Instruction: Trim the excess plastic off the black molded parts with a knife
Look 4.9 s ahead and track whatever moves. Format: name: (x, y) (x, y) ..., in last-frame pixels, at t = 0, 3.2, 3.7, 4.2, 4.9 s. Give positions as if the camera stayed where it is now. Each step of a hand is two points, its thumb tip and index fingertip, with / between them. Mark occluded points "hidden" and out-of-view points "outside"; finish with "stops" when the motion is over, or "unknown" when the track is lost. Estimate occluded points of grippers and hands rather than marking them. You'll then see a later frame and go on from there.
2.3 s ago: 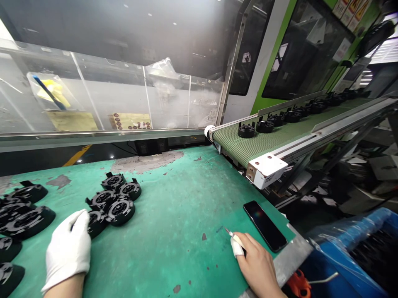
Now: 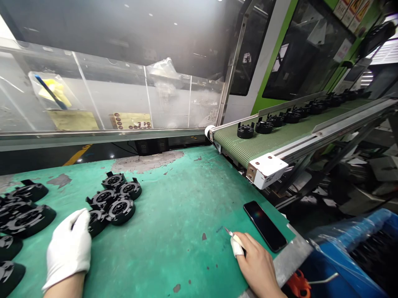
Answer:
small trimming knife: (231, 234) hidden hidden (249, 266) (227, 263)
round black molded part: hidden (190, 261) (190, 261) (193, 263) outside
left hand: (87, 213)/(88, 211) outside outside (203, 285)/(191, 235) outside/(191, 266)

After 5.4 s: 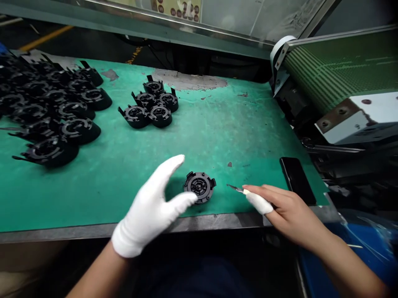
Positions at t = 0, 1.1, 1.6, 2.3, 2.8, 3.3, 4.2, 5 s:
small trimming knife: (240, 190) (243, 163) (213, 198) (208, 210) (250, 169) (212, 205) (212, 206) (205, 201)
round black molded part: (199, 188) (199, 194) (166, 211) (190, 202) (192, 204) (193, 203) (197, 205) (193, 203)
left hand: (196, 194)/(184, 158) (204, 205)/(201, 168) (139, 206)/(155, 175) (200, 210)/(189, 179) (199, 214)/(192, 177) (211, 221)/(196, 180) (214, 214)/(195, 183) (212, 219)/(190, 178)
right hand: (260, 200)/(242, 190) (257, 169)/(244, 162) (233, 206)/(217, 196) (232, 220)/(214, 205) (262, 182)/(249, 171) (234, 214)/(217, 200) (235, 224)/(220, 203) (225, 211)/(210, 201)

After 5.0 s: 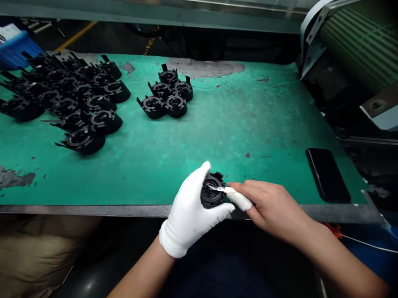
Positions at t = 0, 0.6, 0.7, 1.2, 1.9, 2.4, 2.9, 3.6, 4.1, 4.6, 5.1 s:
small trimming knife: (223, 190) (223, 183) (223, 185) (226, 186) (224, 197) (221, 200) (226, 194) (237, 187) (227, 182) (228, 202) (224, 200)
left hand: (231, 207)/(208, 166) (226, 203)/(209, 168) (227, 204)/(208, 167) (228, 205)/(208, 167) (230, 205)/(208, 168) (231, 207)/(209, 167) (231, 209)/(210, 169) (225, 205)/(209, 187) (224, 202)/(208, 171) stops
right hand: (243, 200)/(227, 190) (244, 191)/(229, 181) (245, 194)/(229, 183) (247, 195)/(232, 187) (243, 213)/(228, 206) (240, 213)/(227, 214) (252, 209)/(238, 213) (257, 195)/(239, 187) (254, 186)/(231, 180) (255, 212)/(231, 203) (248, 217)/(228, 202)

